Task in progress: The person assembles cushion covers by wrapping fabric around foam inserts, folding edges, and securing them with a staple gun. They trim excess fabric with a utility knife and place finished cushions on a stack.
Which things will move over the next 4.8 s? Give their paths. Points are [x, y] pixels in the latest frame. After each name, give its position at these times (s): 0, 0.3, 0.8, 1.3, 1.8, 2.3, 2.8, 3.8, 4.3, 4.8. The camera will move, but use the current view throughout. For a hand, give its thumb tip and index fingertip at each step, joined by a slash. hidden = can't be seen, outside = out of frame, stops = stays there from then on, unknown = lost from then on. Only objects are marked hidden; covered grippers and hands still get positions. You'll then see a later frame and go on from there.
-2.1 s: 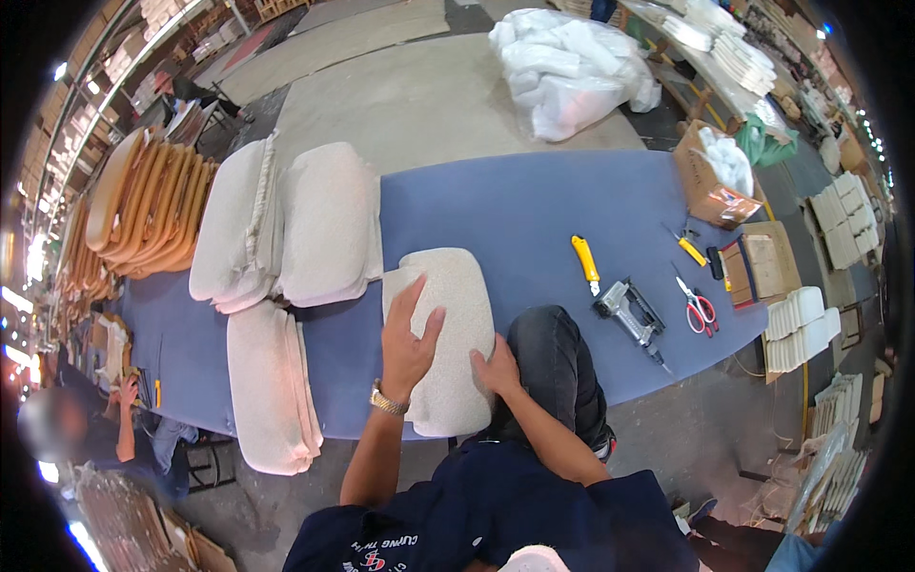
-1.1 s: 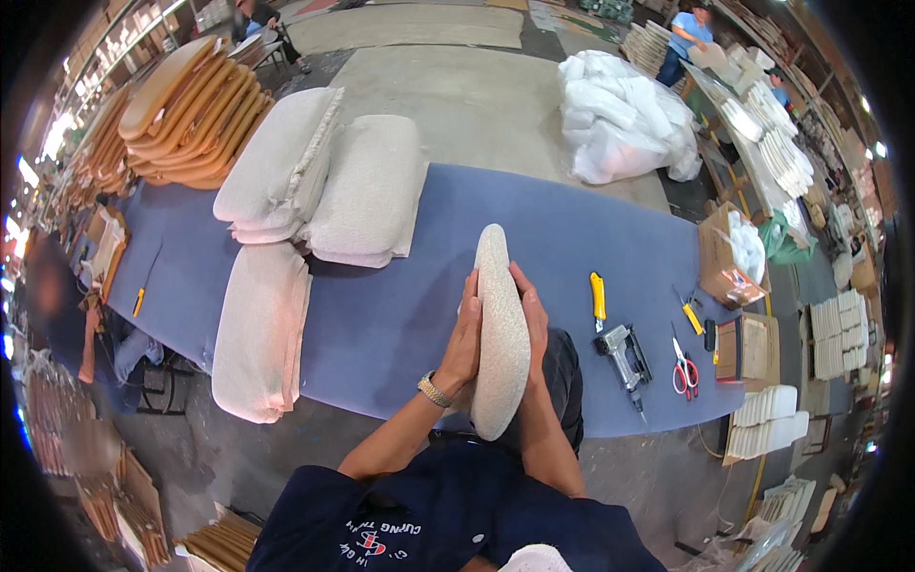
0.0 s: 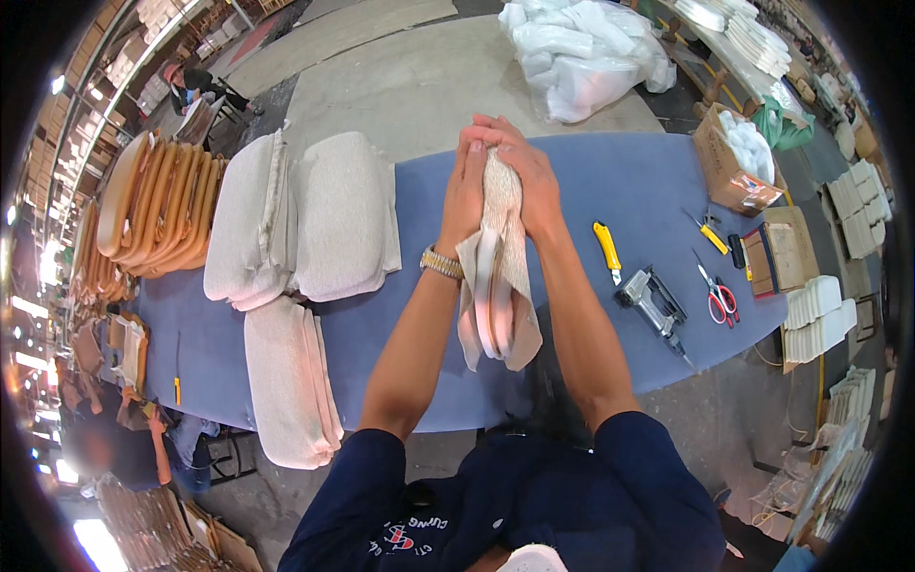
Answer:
beige fabric-covered cushion: [496, 257] [491, 231] [512, 250] [511, 324] [526, 326] [538, 314] [535, 319] [529, 328] [533, 310] [534, 305]
large yellow utility knife: [608, 250] [608, 250] [608, 250] [608, 250] [608, 250] [608, 250] [608, 250] [559, 233] [582, 241] [589, 237]
left hand: [475, 145]/[490, 128] [477, 118]/[497, 113] [482, 268]/[497, 259] [481, 354]/[498, 350] [496, 284]/[512, 275] [532, 246]/[536, 212] [531, 230]/[531, 228] stops
right hand: [502, 152]/[469, 134] [512, 114]/[481, 110] [582, 152]/[552, 144] [536, 187]/[519, 190] [525, 296]/[552, 267] [549, 249]/[547, 235] [565, 234]/[565, 234] [604, 235]/[570, 209] [588, 249]/[588, 229] [598, 234]/[587, 227]

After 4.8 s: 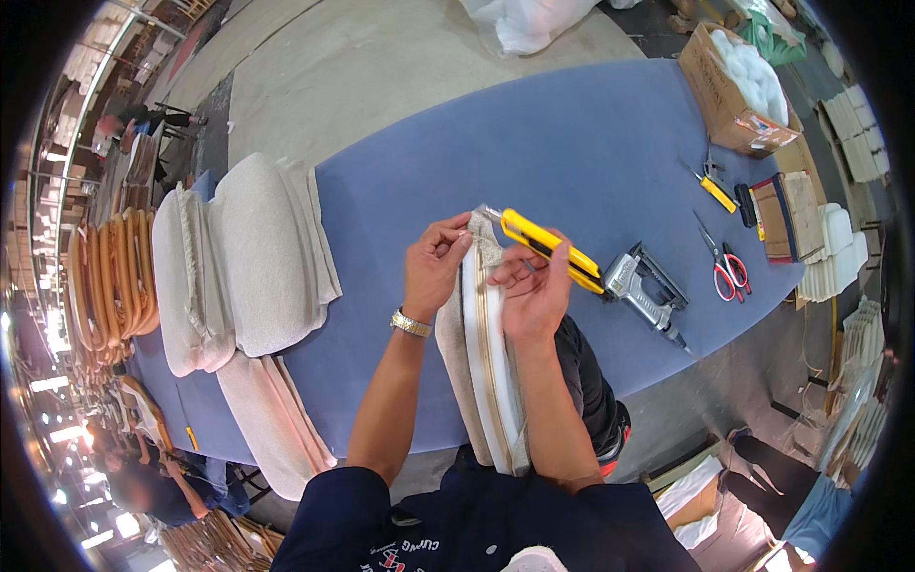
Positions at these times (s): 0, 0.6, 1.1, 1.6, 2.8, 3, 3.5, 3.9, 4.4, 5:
beige fabric-covered cushion: [483, 346] [476, 358] [486, 342] [477, 340] [478, 347] [477, 342] [478, 348] [477, 350] [482, 354] [503, 347]
large yellow utility knife: [546, 247] [538, 257] [552, 291] [524, 286] [511, 291] [508, 289] [508, 295] [511, 292] [519, 280] [579, 277]
left hand: [467, 236]/[468, 234] [470, 239]/[471, 236] [465, 240]/[466, 238] [463, 242]/[463, 239] [463, 245]/[463, 241] [464, 237]/[462, 236] [463, 229]/[463, 231] [451, 229]/[453, 234] [464, 236]/[467, 237] [498, 232]/[482, 216]
right hand: [558, 245]/[543, 233] [564, 246]/[526, 217] [523, 263]/[535, 253] [502, 255]/[514, 242] [491, 263]/[498, 256] [489, 260]/[496, 253] [490, 266]/[497, 256] [492, 260]/[501, 245] [496, 256]/[507, 244] [570, 245]/[578, 232]

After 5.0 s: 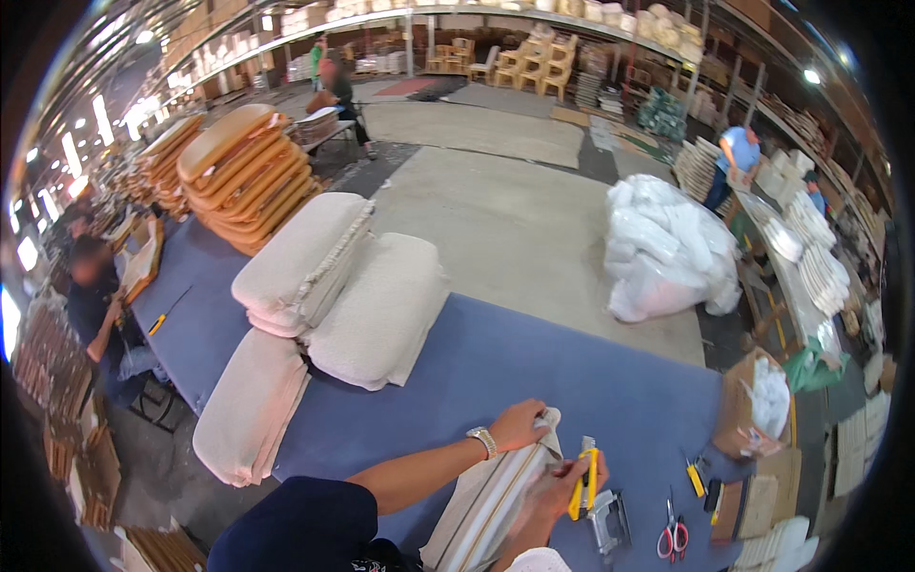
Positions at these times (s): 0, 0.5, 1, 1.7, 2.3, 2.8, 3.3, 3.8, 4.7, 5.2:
beige fabric-covered cushion: [493, 500] [503, 499] [498, 503] [504, 491] [493, 499] [502, 501] [463, 467] [398, 480] [406, 477] [408, 479]
large yellow utility knife: [583, 479] [638, 482] stops
left hand: [548, 427]/[543, 412] [548, 425]/[544, 420] [553, 425]/[554, 417] [553, 429]/[553, 423] [551, 426]/[551, 416] [435, 519]/[435, 528] [386, 471]/[399, 476] [344, 455]/[336, 444] [357, 442]/[352, 441] [358, 444]/[355, 439]
right hand: [586, 460]/[595, 455] [626, 490]/[647, 480] [563, 431]/[565, 418] [557, 434]/[570, 425] [558, 430]/[569, 421] [577, 444]/[580, 438] [545, 438]/[546, 427] [487, 488]/[496, 475] [526, 548]/[545, 544] [549, 551]/[549, 550]

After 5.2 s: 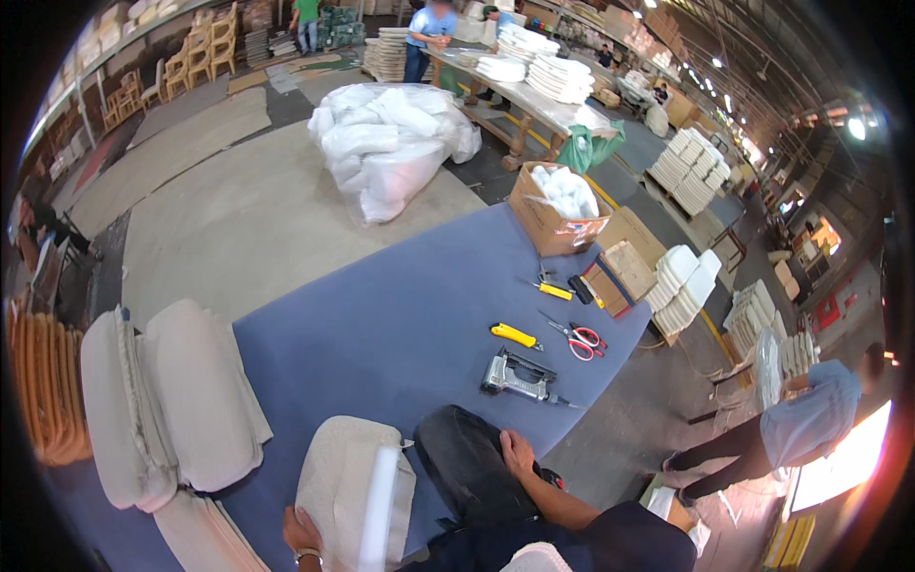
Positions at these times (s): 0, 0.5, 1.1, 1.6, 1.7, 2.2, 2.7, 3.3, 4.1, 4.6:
beige fabric-covered cushion: [355, 493] [354, 495] [347, 496] [336, 494] [345, 493] [350, 507] [350, 507] [353, 503] [351, 499] [368, 495]
silver pneumatic staple gun: [519, 379] [519, 379] [519, 379] [519, 379] [519, 379] [519, 379] [509, 363] [531, 340] stops
left hand: [298, 510]/[293, 508] [297, 501]/[290, 502] [290, 501]/[288, 502] [285, 503]/[272, 501] [318, 501]/[295, 495] [501, 441]/[480, 426] [492, 369]/[460, 363] [352, 454]/[326, 449] [313, 537]/[292, 536] [348, 535]/[337, 520]
right hand: [502, 434]/[502, 433] [517, 431]/[519, 433] [562, 545]/[559, 551] [574, 542]/[569, 545] [571, 538]/[565, 541] [598, 496]/[593, 497] [588, 499]/[583, 503] [581, 462]/[576, 466] [521, 478]/[517, 475] [414, 436]/[413, 438]

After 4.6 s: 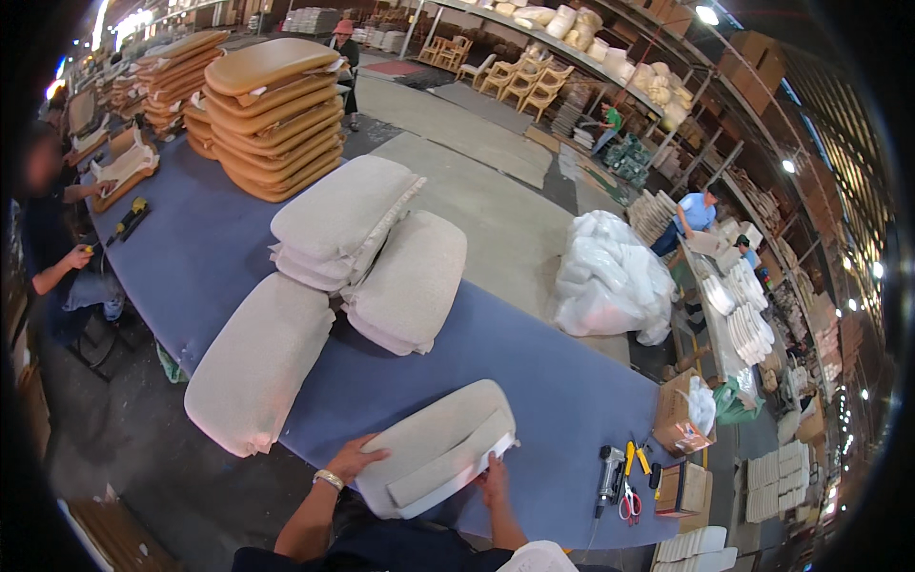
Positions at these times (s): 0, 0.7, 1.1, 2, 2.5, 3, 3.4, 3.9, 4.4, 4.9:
beige fabric-covered cushion: [436, 448] [519, 458] [521, 449] [589, 392] [569, 431] [545, 427] [549, 425] [555, 422] [562, 460] [521, 493]
left hand: [388, 451]/[386, 438] [493, 506]/[492, 467] [529, 456]/[526, 413] [552, 363]/[547, 336] [534, 346]/[515, 358] [525, 329]/[507, 355] [531, 329]/[512, 354] [544, 309]/[526, 334] [471, 392]/[467, 394] [402, 495]/[409, 494]
right hand: [491, 454]/[483, 456] [524, 450]/[520, 448] [540, 423]/[531, 430] [576, 411]/[572, 406] [563, 433]/[565, 417] [527, 401]/[527, 394] [538, 403]/[534, 399] [547, 376]/[531, 390] [545, 411]/[533, 412] [455, 494]/[454, 491]

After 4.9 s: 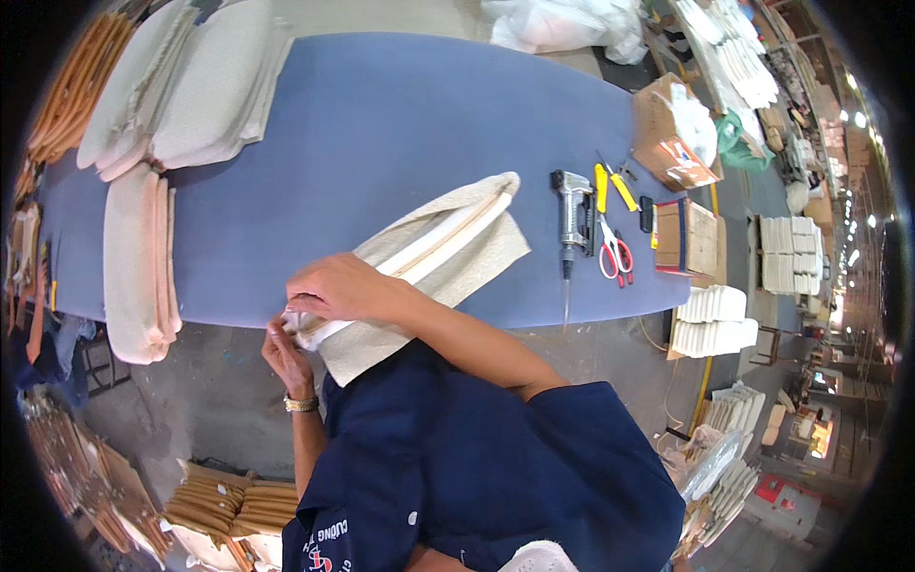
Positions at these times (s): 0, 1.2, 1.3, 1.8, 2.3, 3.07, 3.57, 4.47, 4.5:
beige fabric-covered cushion: [422, 269] [372, 246] [372, 251] [402, 199] [402, 221] [398, 228] [398, 205] [392, 184] [391, 182]
large yellow utility knife: [600, 190] [594, 191] [591, 189] hidden hidden [377, 156] [300, 170] [385, 119] [384, 117]
left hand: [269, 325]/[294, 315] [246, 278]/[259, 279] [239, 273]/[256, 278] [283, 196]/[296, 181] [361, 169]/[382, 164] [322, 124]/[348, 122] [310, 141]/[308, 131] [383, 121]/[379, 92] [383, 121]/[379, 91]
right hand: [295, 309]/[302, 303] [591, 202]/[597, 203] [592, 201]/[598, 198] [449, 187]/[446, 182] [421, 234]/[417, 212] [389, 167]/[351, 123] [409, 108]/[414, 86] [411, 106]/[417, 115] [411, 105]/[417, 114]

